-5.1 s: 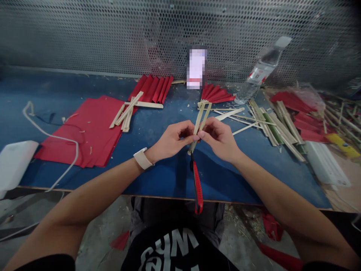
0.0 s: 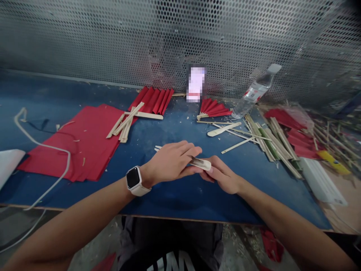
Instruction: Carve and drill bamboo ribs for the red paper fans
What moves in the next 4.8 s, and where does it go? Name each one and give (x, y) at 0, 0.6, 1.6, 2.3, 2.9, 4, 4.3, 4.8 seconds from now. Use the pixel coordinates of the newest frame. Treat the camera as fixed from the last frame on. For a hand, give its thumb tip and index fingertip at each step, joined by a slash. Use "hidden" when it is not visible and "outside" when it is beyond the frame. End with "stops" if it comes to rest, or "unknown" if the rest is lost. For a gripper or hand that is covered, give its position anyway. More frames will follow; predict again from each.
red and black utility knife: (199, 161) (201, 170) (205, 173) (216, 163) (213, 152) (201, 156) (190, 155) hidden
tapered bamboo rib: hidden hidden hidden hidden (189, 174) (193, 132) hidden hidden
tapered bamboo rib: hidden hidden hidden hidden (191, 178) (195, 133) hidden hidden
left hand: (203, 173)/(198, 154) (205, 183)/(193, 172) (207, 184)/(194, 174) (200, 159)/(197, 167) (202, 151)/(196, 165) (185, 133)/(183, 139) (185, 136)/(185, 138) (185, 135)/(187, 135)
right hand: (204, 169)/(203, 179) (199, 185)/(202, 185) (199, 185)/(204, 187) (202, 162)/(203, 158) (202, 154)/(205, 147) (198, 158)/(194, 152) (187, 157)/(192, 155) (184, 154)/(190, 155)

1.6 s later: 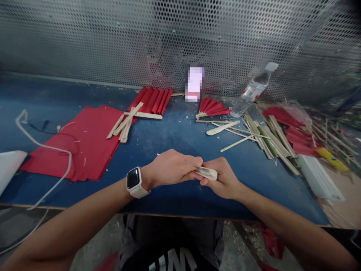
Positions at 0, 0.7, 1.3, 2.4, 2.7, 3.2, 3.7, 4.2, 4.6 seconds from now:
red and black utility knife: (203, 171) (214, 161) (212, 151) (201, 154) (190, 153) hidden hidden hidden hidden
tapered bamboo rib: hidden hidden (188, 172) (192, 131) hidden hidden hidden hidden (191, 128)
tapered bamboo rib: hidden hidden (189, 175) (194, 132) hidden hidden hidden hidden (194, 143)
left hand: (205, 181)/(193, 172) (199, 156)/(196, 165) (200, 150)/(195, 163) (185, 132)/(182, 139) (184, 135)/(184, 138) (185, 135)/(186, 134) (183, 138)/(186, 136) (183, 137)/(187, 136) (186, 135)/(188, 135)
right hand: (197, 182)/(203, 185) (201, 160)/(202, 156) (200, 152)/(204, 145) (197, 157)/(193, 151) (186, 156)/(191, 154) (184, 153)/(189, 154) (183, 154)/(188, 154) stops

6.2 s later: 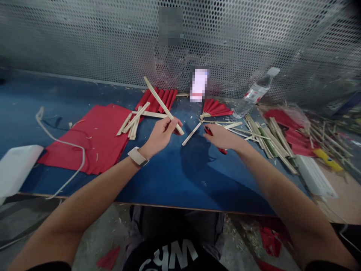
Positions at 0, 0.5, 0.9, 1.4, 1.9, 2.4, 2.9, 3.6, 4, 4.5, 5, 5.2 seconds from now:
red and black utility knife: (213, 139) (182, 125) (182, 125) (182, 125) (182, 125) (182, 125) (182, 125) (182, 125) (182, 125) (182, 125) (177, 123) (180, 112)
tapered bamboo rib: (164, 106) (167, 115) (182, 126) (189, 125) (200, 126) (219, 135) (205, 140) (195, 136) (191, 135) (205, 136) (200, 130) (200, 130)
tapered bamboo rib: (192, 133) (192, 133) (192, 133) (192, 133) (192, 133) (195, 129) (186, 130) (191, 118) (186, 116) (190, 147) stops
left hand: (179, 118)/(181, 126) (187, 129)/(186, 133) (180, 120)/(183, 126) (178, 119)/(178, 134) (181, 123)/(188, 137) (191, 150)/(194, 139) (178, 139)/(179, 137) (182, 136)/(182, 133) (184, 134)/(182, 133) (185, 135)/(183, 144) (169, 130)/(169, 125) (171, 121)/(174, 116)
right hand: (200, 135)/(204, 133) (186, 135)/(187, 134) (201, 135)/(200, 134) (211, 129)/(213, 124) (218, 125)/(220, 119) (228, 117)/(228, 121) (213, 126)/(213, 126) (209, 139)/(206, 137) (198, 146)/(197, 144) (201, 140)/(206, 141) (196, 146)/(198, 150) (197, 142)/(197, 141)

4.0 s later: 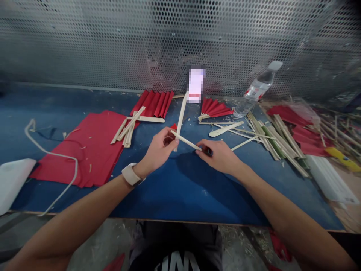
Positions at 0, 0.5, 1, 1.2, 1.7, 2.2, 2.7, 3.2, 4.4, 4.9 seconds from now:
red and black utility knife: (169, 138) (169, 138) (171, 129) (172, 118) (200, 137) (197, 137) (201, 136) (208, 136) (225, 150) (215, 143)
tapered bamboo rib: (187, 142) (203, 142) (199, 139) stops
tapered bamboo rib: (181, 120) (188, 153) (188, 153) (188, 153) (187, 150) (184, 148) (178, 143) (193, 141) (212, 169) (209, 155)
left hand: (180, 140)/(178, 139) (181, 141)/(180, 150) (166, 135)/(165, 130) (166, 127)/(169, 120) (196, 158)/(193, 167) (189, 160)/(187, 158) (171, 152)/(173, 152) (183, 148)/(183, 147) unknown
right hand: (197, 152)/(196, 149) (199, 145)/(205, 145) (195, 151)/(198, 155) (195, 147)/(195, 145) (198, 145)/(193, 150) (197, 146)/(193, 152) (201, 141)/(196, 145) (200, 143)/(204, 140) (207, 145)/(220, 149) (202, 141)/(206, 135)

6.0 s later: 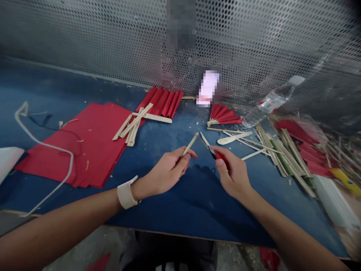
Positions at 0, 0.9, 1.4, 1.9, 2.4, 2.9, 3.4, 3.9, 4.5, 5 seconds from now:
red and black utility knife: (218, 155) (211, 159) (223, 166) (210, 164) (212, 168) (208, 173) stops
tapered bamboo rib: (186, 151) (185, 164) (186, 172) (185, 171) (197, 163) (200, 159) (199, 161) stops
left hand: (191, 154)/(195, 158) (199, 162)/(202, 167) (204, 167)/(207, 169) (199, 159)/(194, 173) (200, 167)/(200, 175) (197, 169)/(201, 171) (199, 170)/(196, 176) (199, 172)/(197, 178) (202, 161)/(190, 177) (203, 172)/(196, 181)
right hand: (214, 158)/(208, 148) (210, 163)/(206, 159) (206, 168)/(207, 165) (208, 170)/(202, 159) (210, 171)/(203, 165) (205, 177)/(211, 183) (204, 179)/(212, 187) (204, 179)/(211, 185) stops

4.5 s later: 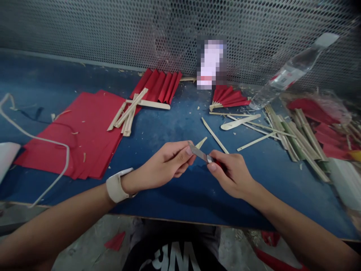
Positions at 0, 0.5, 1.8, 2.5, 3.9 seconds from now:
red and black utility knife: (209, 159) (210, 160) (208, 161) (209, 164) (209, 178)
tapered bamboo rib: (196, 148) (199, 150) (200, 151) (201, 154) (205, 167)
left hand: (200, 147)/(189, 165) (202, 160)/(195, 169) (196, 155)/(192, 171) (200, 158)/(189, 174) (208, 186)/(197, 181)
right hand: (205, 164)/(213, 171) (205, 165)/(215, 172) (204, 167)/(219, 179) (204, 167)/(223, 177) (206, 184)/(203, 183)

